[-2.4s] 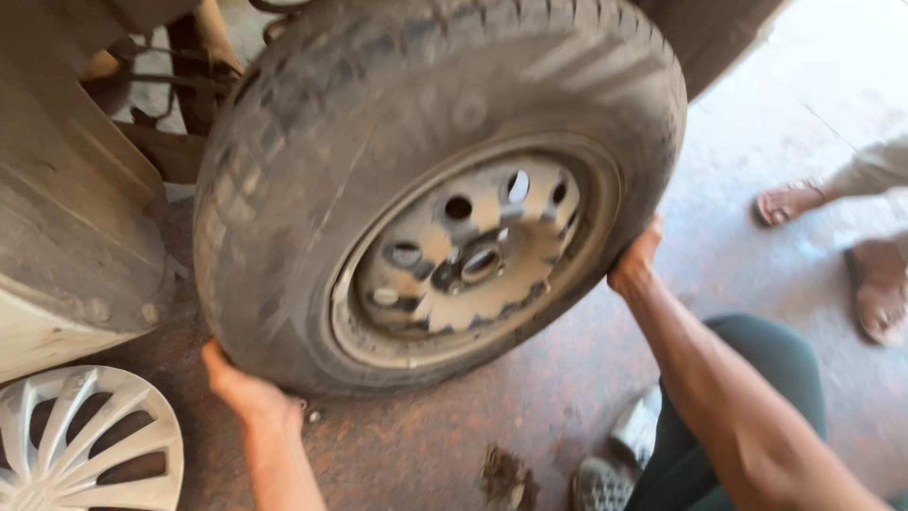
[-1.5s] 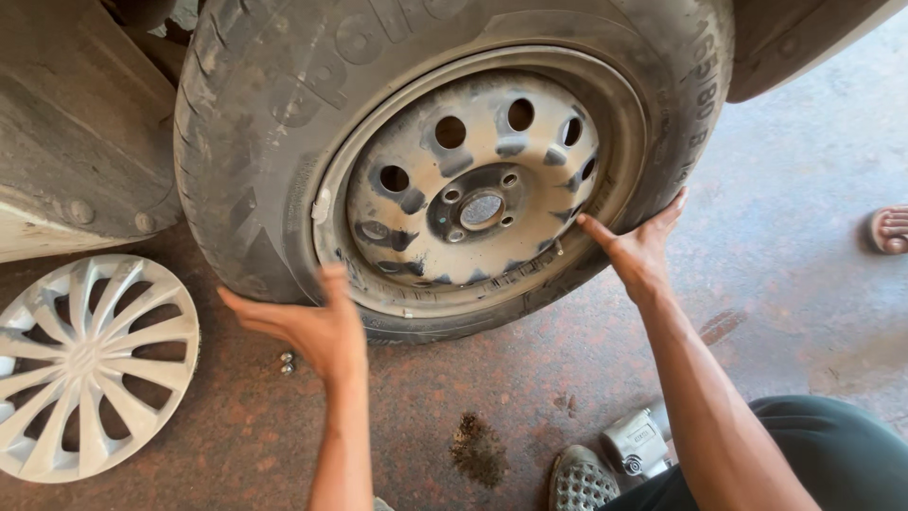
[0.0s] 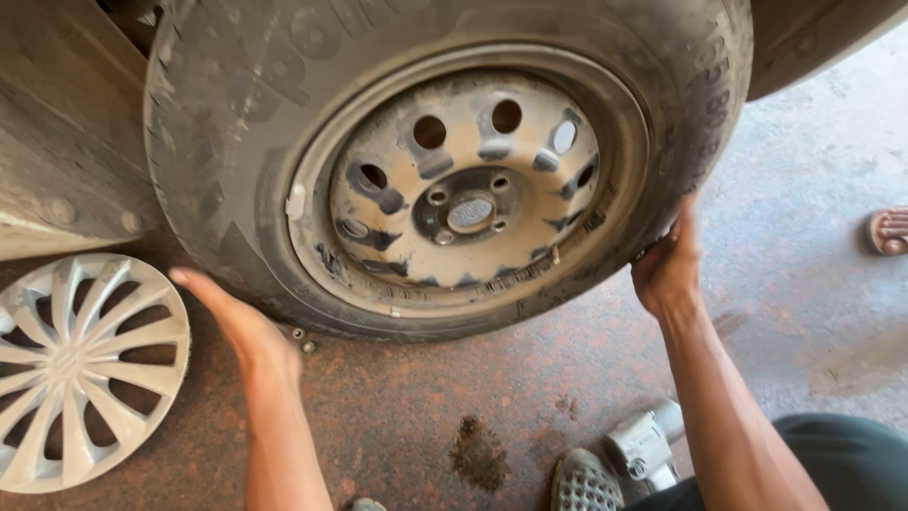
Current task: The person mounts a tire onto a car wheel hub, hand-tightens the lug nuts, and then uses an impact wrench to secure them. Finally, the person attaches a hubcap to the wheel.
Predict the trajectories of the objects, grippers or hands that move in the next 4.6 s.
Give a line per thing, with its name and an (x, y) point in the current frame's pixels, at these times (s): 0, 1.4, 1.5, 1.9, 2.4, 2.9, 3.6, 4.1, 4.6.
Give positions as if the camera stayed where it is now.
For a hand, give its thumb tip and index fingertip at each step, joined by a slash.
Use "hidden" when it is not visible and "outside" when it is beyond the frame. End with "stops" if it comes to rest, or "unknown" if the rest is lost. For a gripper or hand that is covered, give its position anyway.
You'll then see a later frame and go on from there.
car tire on steel rim: (465, 192) (460, 194) (460, 196) (447, 191) (451, 191) (460, 188) (457, 188) stops
left hand: (177, 277)/(200, 266) (213, 271)/(250, 236) (220, 273)/(253, 241) (230, 278)/(256, 241) (238, 304)/(228, 293) (341, 273)/(240, 280) (340, 266)/(247, 289) (332, 276)/(249, 308) (328, 273)/(238, 316)
right hand: (692, 197)/(661, 200) (710, 149)/(662, 130) (707, 145)/(661, 130) (705, 135)/(665, 114) (583, 208)/(692, 152) (579, 203)/(678, 171) (576, 197)/(682, 163) (590, 188)/(706, 146) (614, 189)/(729, 149)

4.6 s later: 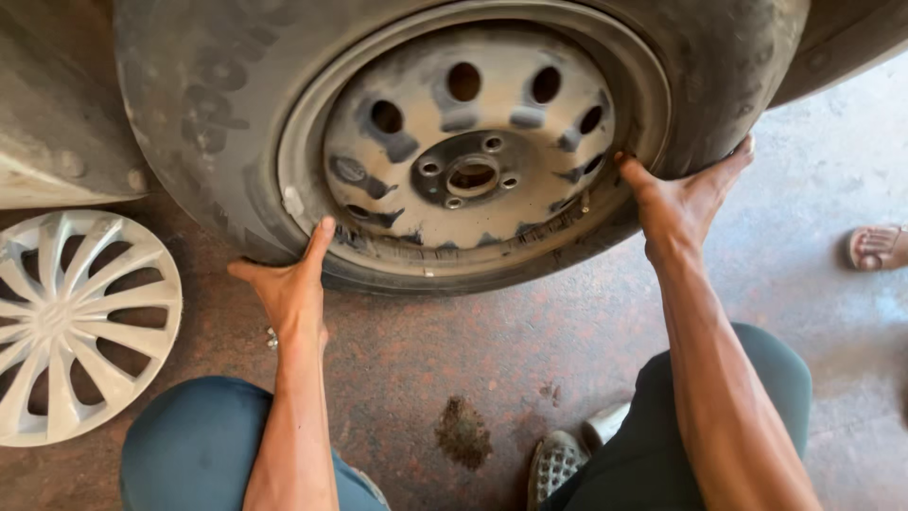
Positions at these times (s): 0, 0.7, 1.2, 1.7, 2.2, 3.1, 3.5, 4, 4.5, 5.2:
car tire on steel rim: (471, 159) (478, 159) (481, 162) (492, 156) (480, 150) (470, 177) (479, 160) (478, 153) (477, 141) (477, 141)
metal lug nut: hidden hidden hidden hidden hidden (273, 341) (273, 341) (273, 341) (273, 341) (384, 271)
left hand: (331, 228)/(231, 268) (340, 225)/(249, 269) (325, 225)/(203, 272) (339, 209)/(207, 246) (330, 206)/(217, 235) (338, 226)/(292, 276) (350, 210)/(325, 264) (419, 216)/(327, 249) (405, 218)/(328, 248) (424, 212)/(327, 250)
right hand: (631, 168)/(750, 136) (628, 155)/(750, 107) (631, 166)/(727, 130) (626, 159)/(704, 143) (618, 145)/(707, 127) (602, 171)/(703, 155) (613, 158)/(724, 139) (565, 225)/(613, 226) (266, 359)/(255, 317) (438, 331)/(431, 305)

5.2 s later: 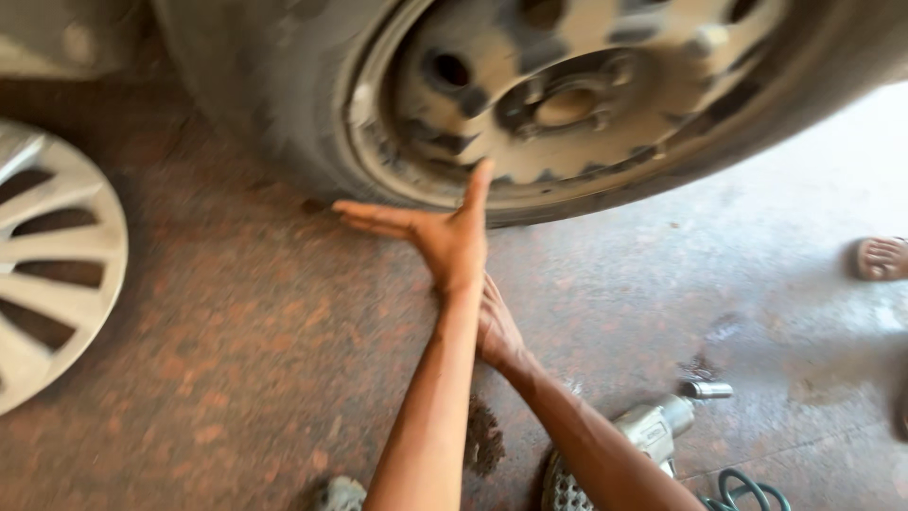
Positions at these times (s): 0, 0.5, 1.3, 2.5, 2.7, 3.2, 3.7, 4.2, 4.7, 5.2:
metal lug nut: (412, 245) (567, 171) (538, 136) (531, 142) (531, 137) (536, 137) (545, 134) (542, 131) stops
left hand: (486, 169)/(336, 210) (487, 158)/(347, 207) (491, 161)/(352, 207) (487, 166)/(349, 209) (486, 165)/(352, 209) stops
right hand: (451, 321)/(445, 290) (552, 185)/(568, 163) (529, 142)/(548, 136) (528, 143)/(529, 154) (533, 134)/(521, 151) (525, 146)/(542, 131) (532, 134)/(545, 143) (533, 136)/(549, 125) (551, 129)/(543, 139) (566, 132)/(504, 170)

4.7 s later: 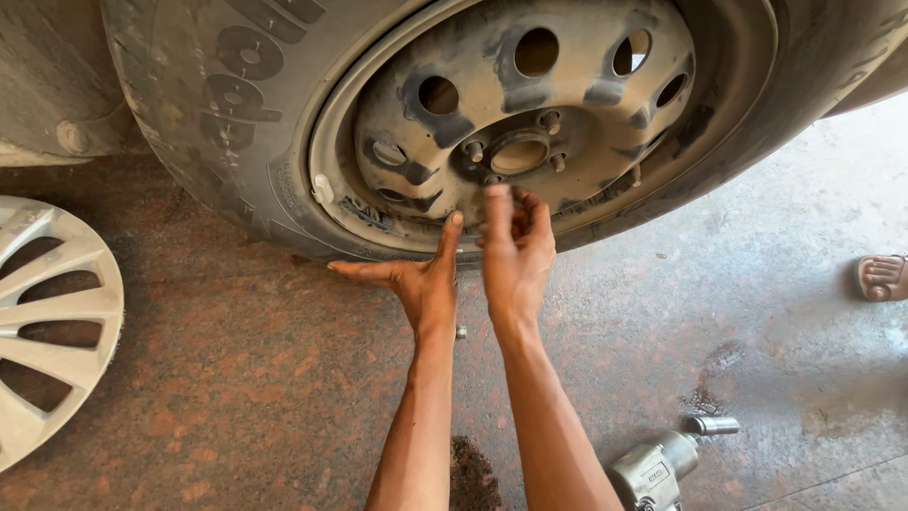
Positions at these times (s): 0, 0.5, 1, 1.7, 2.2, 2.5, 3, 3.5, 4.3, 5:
left hand: (457, 219)/(334, 267) (459, 219)/(334, 267) (460, 225)/(335, 269) (456, 226)/(330, 269) (457, 224)/(338, 269) (457, 224)/(341, 267) (456, 225)/(343, 271) (455, 227)/(343, 273) (396, 228)/(310, 251) (384, 221)/(286, 261)
right hand: (499, 192)/(500, 197) (518, 191)/(468, 227) (504, 187)/(478, 213) (480, 196)/(504, 199) (490, 189)/(498, 207) (470, 195)/(504, 204) (492, 187)/(489, 218) (493, 184)/(494, 210) (483, 192)/(504, 210) (503, 195)/(485, 200)

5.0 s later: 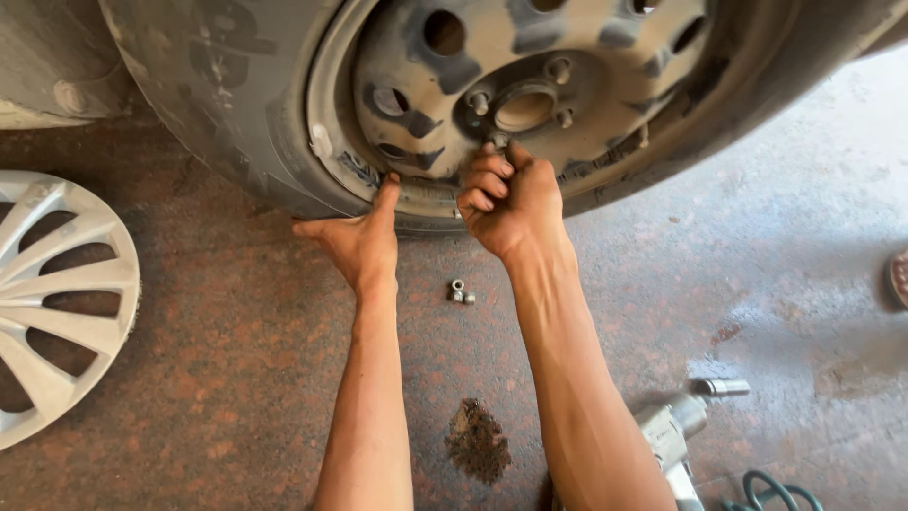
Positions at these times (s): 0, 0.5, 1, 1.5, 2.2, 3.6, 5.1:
metal lug nut: (499, 142) (510, 105) stops
metal lug nut: (470, 298) (506, 257) (550, 208) (620, 105) (688, 59) (666, 41) (629, 52)
metal lug nut: (458, 285) (456, 270) (453, 256) (480, 234) outside (535, 131) (525, 143)
metal lug nut: (457, 297) hidden hidden hidden (566, 144) (453, 185) (449, 191)
left hand: (390, 171)/(291, 216) (463, 263)/(448, 244) (447, 287)/(458, 264) (472, 262)/(467, 245) (610, 83)/(614, 133) (462, 122)/(490, 150) (456, 130)/(487, 158)
right hand: (515, 141)/(496, 145) (469, 293)/(471, 258) (531, 210)/(542, 206) (591, 129)/(609, 119) (626, 91)/(657, 70) (620, 46)/(634, 60) (614, 50)/(611, 93)

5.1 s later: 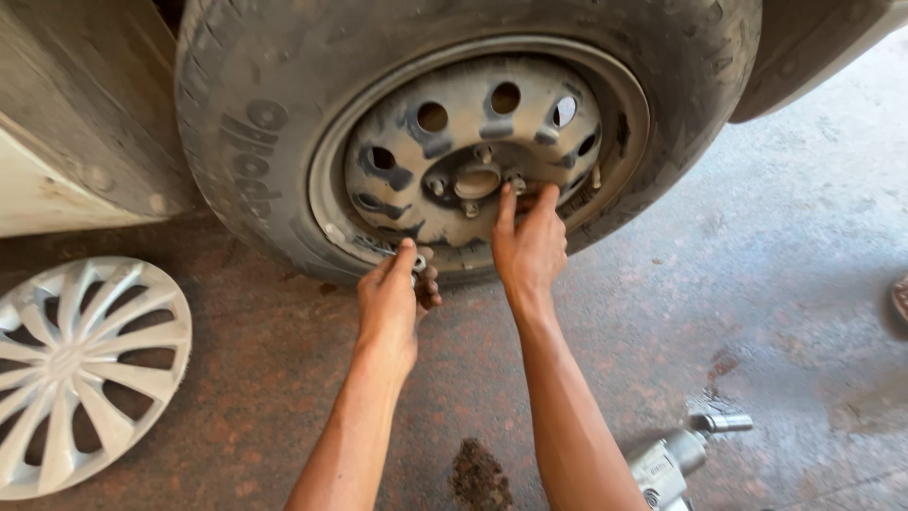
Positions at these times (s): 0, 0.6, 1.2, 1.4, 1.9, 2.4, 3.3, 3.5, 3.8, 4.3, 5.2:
metal lug nut: (518, 186) (516, 182) (509, 178) (511, 189) (518, 180) hidden hidden (483, 191) (483, 191) hidden hidden
metal lug nut: (418, 264) (421, 267) (427, 269) (429, 270) (427, 272) (425, 269) (436, 253) (424, 252) (441, 245) (466, 173) (469, 165)
left hand: (409, 243)/(431, 258) (412, 247)/(431, 264) (417, 251)/(437, 266) (419, 252)/(439, 267) (417, 252)/(438, 267) (415, 254)/(433, 264) (425, 246)/(439, 255) (411, 239)/(437, 255) (430, 238)/(442, 236) (421, 266)/(419, 247) (413, 258)/(419, 241)
right hand: (512, 183)/(529, 202) (525, 175)/(522, 199) (518, 179)/(514, 202) (521, 182)/(521, 205) (521, 178)/(523, 197) (523, 173)/(524, 196) (511, 180)/(510, 203) (468, 212)/(466, 229) (430, 251)/(431, 226) (457, 182)/(473, 161) (487, 155)/(453, 179)

